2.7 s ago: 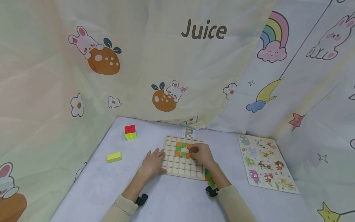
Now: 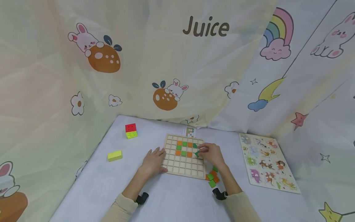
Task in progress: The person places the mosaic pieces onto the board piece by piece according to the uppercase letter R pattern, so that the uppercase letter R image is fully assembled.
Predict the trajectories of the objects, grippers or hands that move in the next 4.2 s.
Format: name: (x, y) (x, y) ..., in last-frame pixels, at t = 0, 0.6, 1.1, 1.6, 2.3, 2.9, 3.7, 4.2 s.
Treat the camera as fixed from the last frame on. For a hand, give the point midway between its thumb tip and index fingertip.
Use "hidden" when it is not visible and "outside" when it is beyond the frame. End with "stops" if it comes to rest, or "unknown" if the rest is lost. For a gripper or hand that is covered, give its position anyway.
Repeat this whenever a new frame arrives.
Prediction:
green square tile: hidden hidden hidden hidden (214, 162) (213, 162) (205, 153) (196, 150)
right hand: (200, 152) (197, 152) (197, 151) (196, 152) (208, 152) (216, 162) (209, 150) (199, 147)

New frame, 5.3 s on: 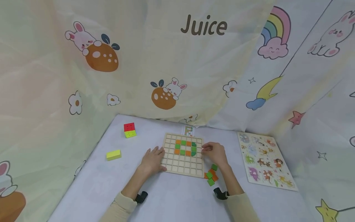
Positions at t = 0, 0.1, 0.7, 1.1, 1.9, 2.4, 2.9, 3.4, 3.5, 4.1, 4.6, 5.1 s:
green square tile: (214, 167) (214, 167) (214, 167) (214, 167) (207, 160) (196, 158) (183, 156) (176, 157) stops
right hand: (204, 151) (205, 153) (217, 167) (216, 168) (211, 159) (198, 155) (186, 154) (178, 155) (177, 156) (183, 155) (200, 160) (215, 171)

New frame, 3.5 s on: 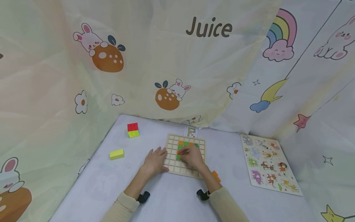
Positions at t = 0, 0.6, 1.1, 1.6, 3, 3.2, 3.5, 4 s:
orange square tile: (215, 174) (215, 174) (215, 174) (215, 174) (188, 158) (185, 159) stops
right hand: (180, 156) (186, 156) (203, 161) (218, 173) (190, 156) (188, 156) (187, 156) (192, 156)

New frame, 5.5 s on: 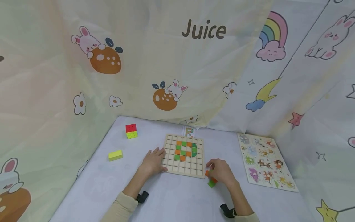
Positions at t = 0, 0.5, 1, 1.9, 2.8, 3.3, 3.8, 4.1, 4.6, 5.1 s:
orange square tile: (207, 173) (205, 167) (186, 160) (176, 163) stops
green square tile: (211, 176) (211, 176) (211, 176) (211, 176) (211, 176) (212, 175) (211, 174) (203, 167) (191, 164) (188, 165)
right hand: (209, 173) (207, 165) (189, 157) (179, 161) (205, 165) (213, 174) (212, 171) (205, 163) (193, 160) (190, 162)

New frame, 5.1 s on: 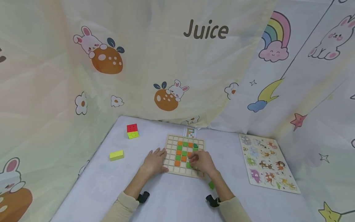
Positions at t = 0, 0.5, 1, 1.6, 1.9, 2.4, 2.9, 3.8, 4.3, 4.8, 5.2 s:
green square tile: (211, 185) (211, 185) (211, 185) (211, 185) (211, 183) (208, 183) (196, 169) (176, 167) stops
right hand: (191, 163) (196, 163) (208, 169) (214, 184) (212, 183) (209, 181) (198, 167) (178, 165) (178, 167) (190, 165) (207, 168)

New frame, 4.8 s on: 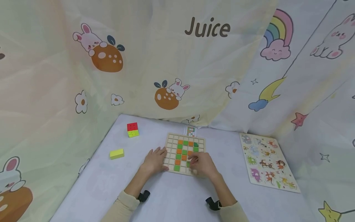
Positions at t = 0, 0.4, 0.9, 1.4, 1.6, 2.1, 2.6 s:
orange square tile: (216, 180) (216, 180) (216, 180) (215, 180) (215, 181) (211, 177) (199, 168)
right hand: (190, 164) (207, 167) (215, 177) (216, 176) (216, 178) (212, 171) (202, 165)

